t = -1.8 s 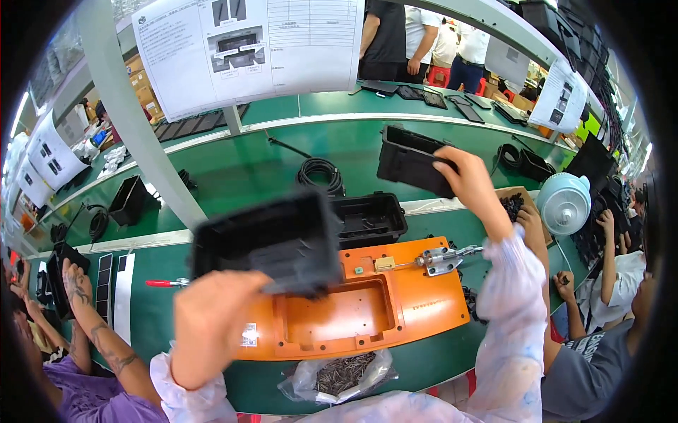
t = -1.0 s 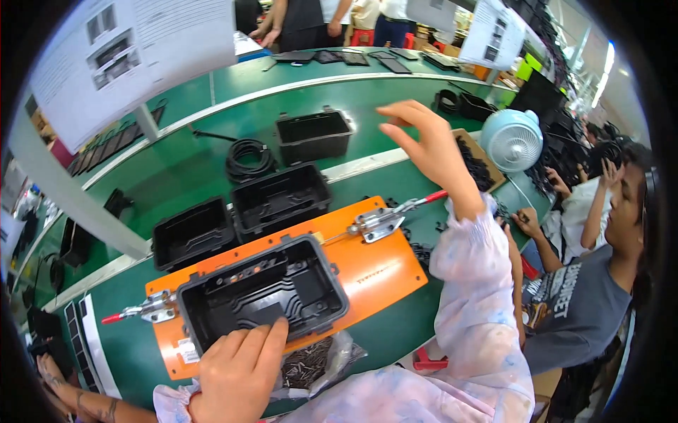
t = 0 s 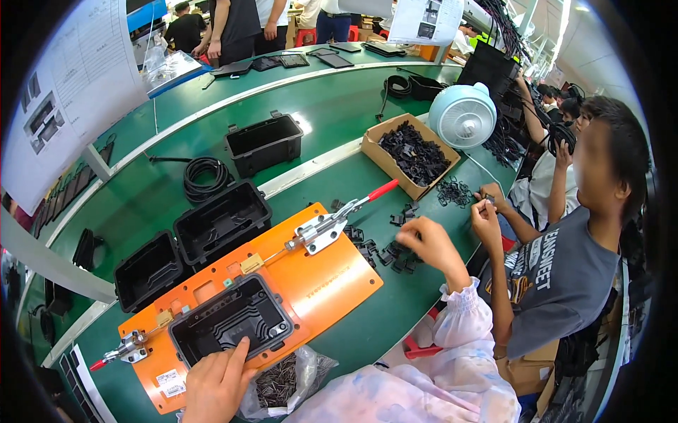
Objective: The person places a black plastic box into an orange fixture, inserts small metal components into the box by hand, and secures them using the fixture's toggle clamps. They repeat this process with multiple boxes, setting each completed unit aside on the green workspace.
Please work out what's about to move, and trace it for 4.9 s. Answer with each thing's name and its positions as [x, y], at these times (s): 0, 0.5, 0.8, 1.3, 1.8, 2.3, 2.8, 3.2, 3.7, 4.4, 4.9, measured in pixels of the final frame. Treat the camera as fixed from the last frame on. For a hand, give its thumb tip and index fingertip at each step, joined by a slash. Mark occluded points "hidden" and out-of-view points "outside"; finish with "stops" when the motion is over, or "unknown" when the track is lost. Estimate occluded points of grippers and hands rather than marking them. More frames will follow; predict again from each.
small black latch clip: hidden hidden hidden hidden hidden hidden hidden [270, 223] [268, 217] [249, 259] [247, 268]
left hand: [250, 373]/[242, 342] [251, 375]/[243, 343] [238, 369]/[220, 340] [290, 397]/[288, 388] [294, 396]/[291, 390] [260, 405]/[263, 392] [173, 334]/[168, 321] [198, 328]/[196, 311] [255, 278]/[252, 271] [239, 327]/[240, 296] [256, 338]/[248, 312]
right hand: [408, 229]/[404, 226] [393, 246]/[393, 236] [410, 227]/[408, 214] [189, 294]/[193, 290] [185, 302]/[194, 291] [192, 308]/[178, 282] [202, 253]/[203, 239] [268, 225]/[251, 225] [264, 220]/[252, 212] [248, 256]/[239, 247] [248, 276]/[235, 263]

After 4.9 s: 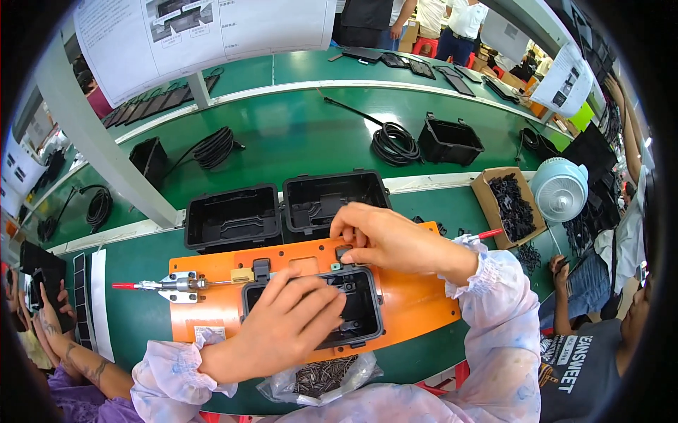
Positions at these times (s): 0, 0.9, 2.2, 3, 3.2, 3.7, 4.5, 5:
black plastic box: [316, 308] [316, 308] [316, 308] [316, 308] [316, 308] [316, 308] [364, 148] [353, 136]
black plastic box: [149, 164] [149, 164] [149, 164] [149, 164] [149, 164] [149, 164] [203, 152] [307, 306]
red-handled toggle clamp: [464, 240] [436, 249] [416, 249] [433, 248] stops
left hand: [330, 326]/[339, 300] [334, 296]/[342, 268] [93, 265]/[86, 245] [193, 277]/[193, 251] [87, 267]/[83, 248] [133, 244]/[124, 227] [194, 174]/[190, 162] [250, 362]/[267, 337]
right hand: [344, 262]/[336, 245] [514, 182]/[495, 175] [302, 296]/[275, 277] [375, 260]/[368, 238] [509, 189]/[505, 181] [428, 267]/[428, 246] [401, 195]/[397, 177] [362, 146]/[360, 136]

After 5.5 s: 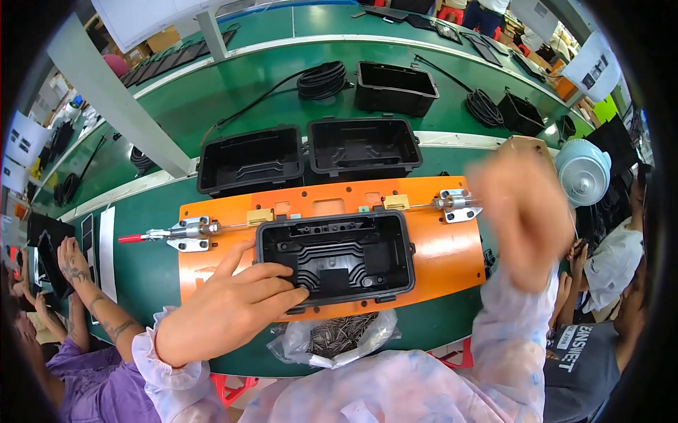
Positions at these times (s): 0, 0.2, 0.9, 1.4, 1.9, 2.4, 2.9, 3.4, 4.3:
left hand: [275, 319]/[300, 292] [288, 322]/[308, 291] [294, 373]/[320, 367] [344, 338]/[345, 330] [330, 360]/[348, 351] [259, 238]/[265, 222] [356, 214]/[367, 198] [360, 232]/[374, 204] [248, 201]/[255, 179]
right hand: [476, 201]/[471, 183] [372, 376]/[360, 367] [359, 347]/[353, 337] [489, 270]/[487, 265] [494, 226]/[496, 225] [500, 233]/[508, 227] [505, 222]/[508, 221] [514, 218]/[509, 210] [492, 200]/[485, 186]

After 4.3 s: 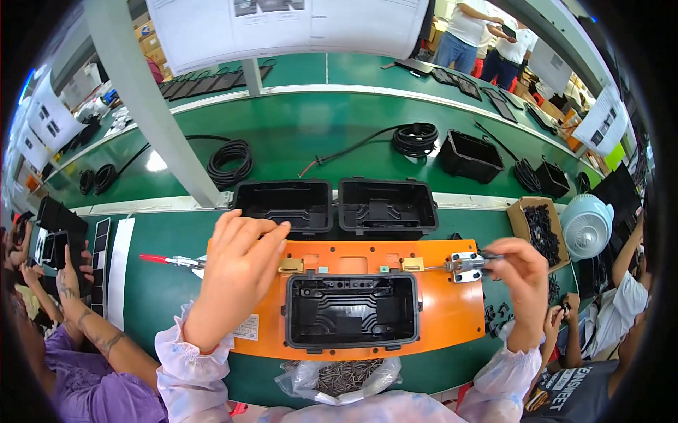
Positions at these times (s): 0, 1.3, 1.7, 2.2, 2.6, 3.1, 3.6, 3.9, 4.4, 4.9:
small black latch clip: [490, 257] [308, 268] [311, 263] [313, 260] [309, 264] [314, 261] [316, 265] [313, 261] stops
small black latch clip: hidden hidden hidden [387, 249] [381, 258] [405, 233] [422, 234] [417, 237] [393, 260] [391, 264]
left hand: [274, 245]/[284, 227] [292, 265]/[294, 250] [295, 275]/[297, 260] [288, 289]/[313, 267] [285, 303]/[311, 269] [292, 297]/[317, 269] [295, 287]/[308, 267] [294, 282]/[309, 270] [294, 283]/[310, 268] [299, 290]/[317, 269]
right hand: [496, 260]/[492, 247] [325, 270]/[310, 257] [328, 272]/[306, 254] [392, 238]/[382, 227] [397, 261]/[380, 248] [397, 240]/[393, 234] [419, 239]/[421, 223] [415, 244]/[405, 236] [394, 261]/[390, 253] [392, 264]/[391, 253]

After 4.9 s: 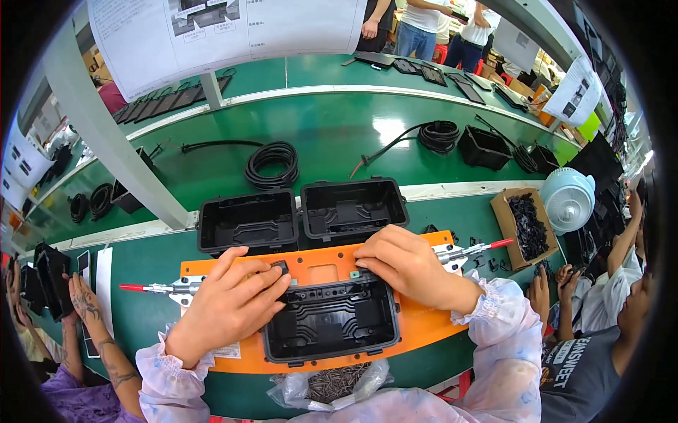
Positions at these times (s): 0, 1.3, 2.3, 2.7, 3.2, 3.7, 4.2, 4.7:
red-handled toggle clamp: [456, 255] [456, 255] [452, 254] [453, 258] [449, 256] [449, 266] [445, 265] [442, 263]
left hand: [274, 302]/[287, 280] [351, 296]/[362, 267] [352, 307]/[366, 279] [360, 306]/[374, 283] [354, 309]/[367, 285] [350, 310]/[363, 275] [344, 306]/[350, 285] [348, 305]/[359, 276]
right hand: [363, 266]/[360, 255] [466, 236]/[466, 209] [532, 188]/[508, 190] [532, 192]/[513, 194] [539, 187]/[515, 208] [539, 207]/[526, 209] [546, 201]/[530, 206] [398, 246]/[410, 248]

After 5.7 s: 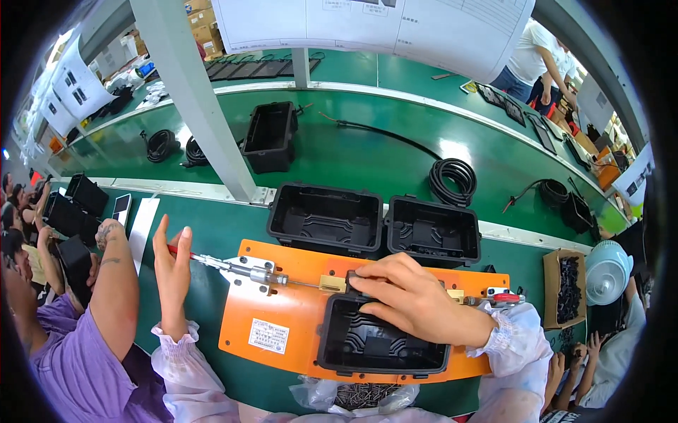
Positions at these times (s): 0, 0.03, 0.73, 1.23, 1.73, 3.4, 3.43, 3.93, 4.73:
black plastic box: [381, 337] [381, 337] [381, 337] [381, 337] [381, 337] [473, 174] [462, 167] [412, 164] [455, 184]
black plastic box: [271, 136] [271, 136] [271, 136] [271, 136] [271, 136] [352, 251] [371, 264] [401, 331] [394, 337]
red-handled toggle clamp: [246, 272] [246, 271] [241, 270] [233, 275] [219, 284] stops
left hand: [185, 230]/[168, 219] [185, 231]/[168, 219] [151, 234]/[141, 205] [279, 281]/[288, 266] [186, 228]/[178, 202] [283, 335]/[297, 304] [300, 347]/[318, 319] [334, 386]/[363, 362] [339, 356]/[355, 335]
right hand: [368, 312]/[358, 278] [368, 313]/[359, 279] [375, 319]/[362, 293] [344, 312]/[344, 286] [481, 277]/[483, 254] [476, 203]/[477, 191] [467, 182]/[468, 171] [419, 171]/[417, 154] [364, 408]/[364, 400]

